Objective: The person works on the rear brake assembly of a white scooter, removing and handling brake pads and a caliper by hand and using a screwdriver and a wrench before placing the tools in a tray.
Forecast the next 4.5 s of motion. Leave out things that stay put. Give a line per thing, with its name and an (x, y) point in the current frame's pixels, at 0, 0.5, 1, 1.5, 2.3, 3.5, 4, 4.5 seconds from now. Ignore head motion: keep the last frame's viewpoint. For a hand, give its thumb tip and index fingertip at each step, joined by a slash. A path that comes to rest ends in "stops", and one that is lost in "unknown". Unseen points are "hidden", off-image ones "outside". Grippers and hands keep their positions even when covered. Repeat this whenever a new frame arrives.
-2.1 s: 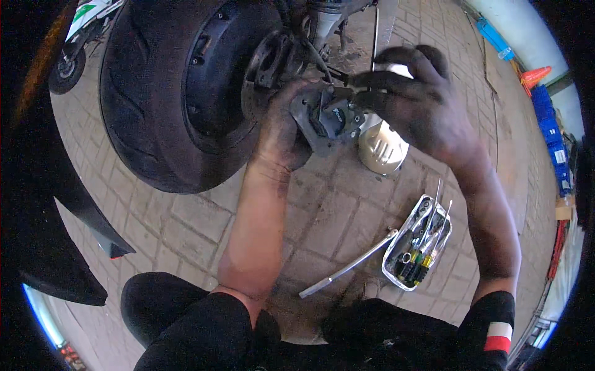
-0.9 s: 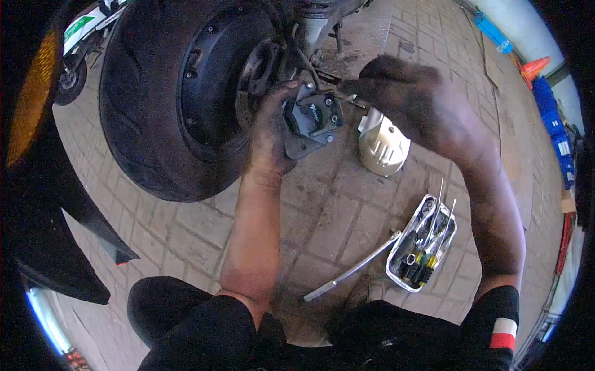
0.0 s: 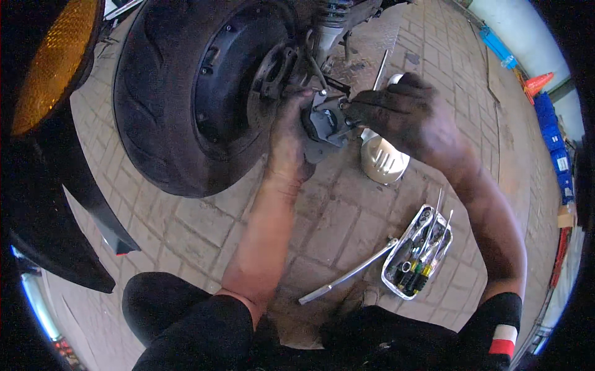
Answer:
grey brake caliper: (325, 124) (341, 120) (325, 119) (325, 122) (376, 68) (360, 72) stops
long chrome breaker bar wrench: (351, 275) (351, 275) (351, 275) (351, 275) (351, 275) (364, 262) (362, 256) (385, 257)
chrome socket: (405, 266) (405, 266) (405, 266) (405, 266) (405, 266) (405, 266) (408, 258) (424, 234)
small metal pin: (351, 122) (367, 120) (364, 122) (363, 124) hidden hidden hidden hidden
left hand: (306, 89)/(326, 86) (312, 94)/(323, 89) (295, 88)/(310, 74) (286, 91)/(320, 84) (371, 91)/(383, 80) (364, 267)/(359, 254) (377, 241)/(368, 245) (396, 243)/(386, 245)
right hand: (384, 129)/(361, 106) (369, 125)/(375, 117) (384, 135)/(370, 106) (387, 135)/(376, 114) (408, 268)/(409, 264) (429, 254)/(428, 248) (402, 272)/(406, 259) (432, 234)/(424, 226)

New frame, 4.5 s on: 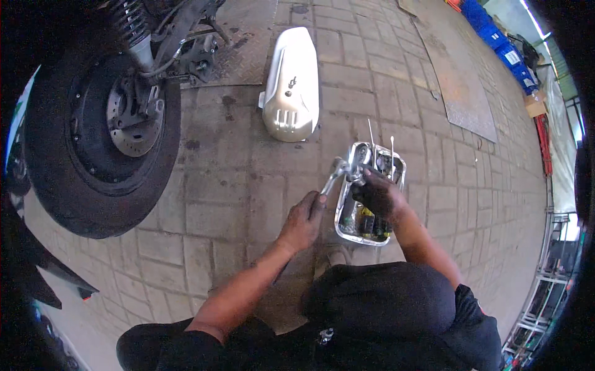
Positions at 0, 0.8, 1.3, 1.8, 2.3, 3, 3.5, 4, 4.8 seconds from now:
long chrome breaker bar wrench: (310, 218) (247, 210) (264, 212) (204, 192) (143, 199) (143, 196) (162, 199) (168, 206) (194, 197)
chrome socket: (354, 175) (260, 161) (269, 167) (179, 107) (140, 110) (145, 111) (161, 116) (169, 116) (153, 143)
left hand: (322, 198)/(318, 203) (260, 205)/(247, 197) (266, 211)/(263, 212) (245, 253)/(236, 250) (135, 260)/(159, 273) (135, 274)/(139, 252) (160, 262)/(144, 261) (159, 271)/(150, 263) (237, 234)/(230, 232)
right hand: (365, 171)/(355, 166) (263, 179)/(259, 159) (270, 174)/(276, 159) (188, 99)/(191, 106) (170, 89)/(170, 97) (174, 106)/(169, 109) (186, 124)/(185, 126) (181, 139)/(182, 130) (164, 156)/(168, 139)

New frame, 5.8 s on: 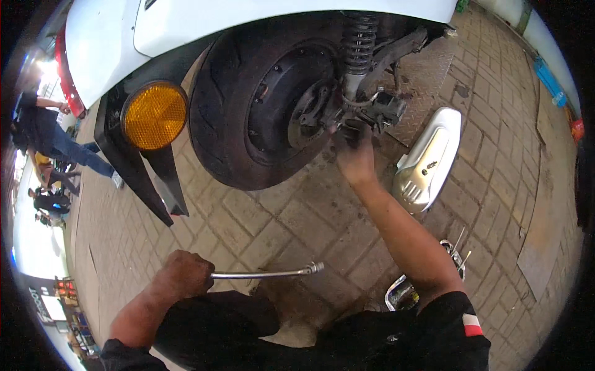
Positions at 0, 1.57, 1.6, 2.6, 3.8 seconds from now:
long chrome breaker bar wrench: (253, 275) (244, 269) (244, 268) (266, 247) (297, 212)
chrome socket: (319, 267) (305, 259) (303, 259) (331, 228) (329, 130)
left hand: (207, 278)/(202, 274) (196, 272)/(192, 269) (196, 272)/(191, 269) (223, 261)/(207, 251) (270, 267)/(266, 242)
right hand: (339, 127)/(345, 118) (339, 125)/(342, 128) (340, 123)/(341, 128) (411, 242)/(413, 236) (343, 131)/(343, 134)

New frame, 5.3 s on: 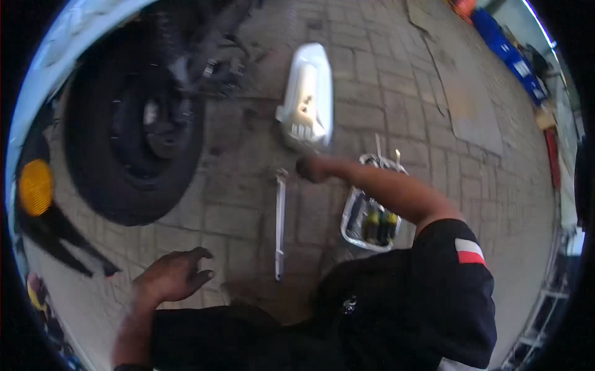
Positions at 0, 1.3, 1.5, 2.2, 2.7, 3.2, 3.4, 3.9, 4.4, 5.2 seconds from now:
long chrome breaker bar wrench: (280, 225) (381, 204) (374, 214) stops
dark-handled screwdriver: hidden (393, 129) (328, 153) (144, 175) (132, 178) (129, 178) (129, 179) (132, 175) (138, 170) (140, 170)
left hand: (218, 274)/(211, 255) (377, 218)/(374, 210) (348, 214)/(336, 194) (141, 193)/(153, 186) (128, 194)/(140, 188) (128, 192)/(137, 188) (128, 191)/(138, 187) (129, 192)/(140, 188) (132, 190)/(141, 188) (134, 192)/(143, 191)
right hand: (314, 174)/(315, 172) (390, 122)/(388, 127) (323, 149)/(325, 147) (133, 136)/(141, 133) (134, 127)/(141, 129) (131, 124)/(136, 125) (135, 121)/(140, 123) (140, 97)/(143, 101) (143, 102)/(156, 99) (138, 102)/(150, 96)

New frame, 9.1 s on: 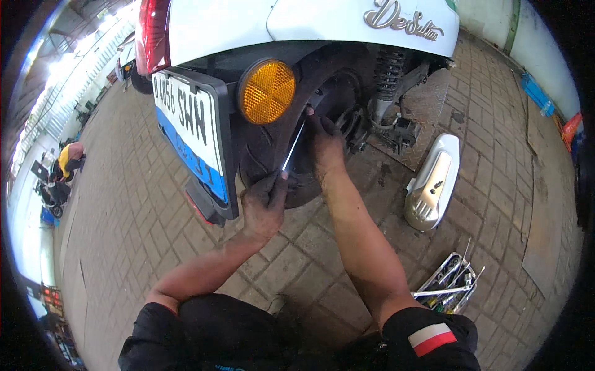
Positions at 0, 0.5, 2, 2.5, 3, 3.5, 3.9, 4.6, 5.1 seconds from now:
dark-handled screwdriver: (286, 163) (287, 163) (284, 162) (281, 161) (281, 161) (280, 162) (278, 161) (302, 160) hidden
left hand: (284, 176)/(285, 182) (287, 177)/(284, 181) (282, 176)/(283, 181) (281, 174)/(283, 179) (281, 173)/(283, 178) (282, 173)/(283, 178) (278, 175)/(279, 181) (295, 182)/(294, 179) (298, 179)/(291, 163)
right hand: (313, 109)/(309, 118) (311, 110)/(315, 118) (310, 110)/(311, 113) (307, 111)/(308, 114) (304, 115)/(307, 113) (303, 116)/(306, 113) (303, 113)/(304, 114) (319, 126)/(323, 114) (329, 109)/(323, 105)

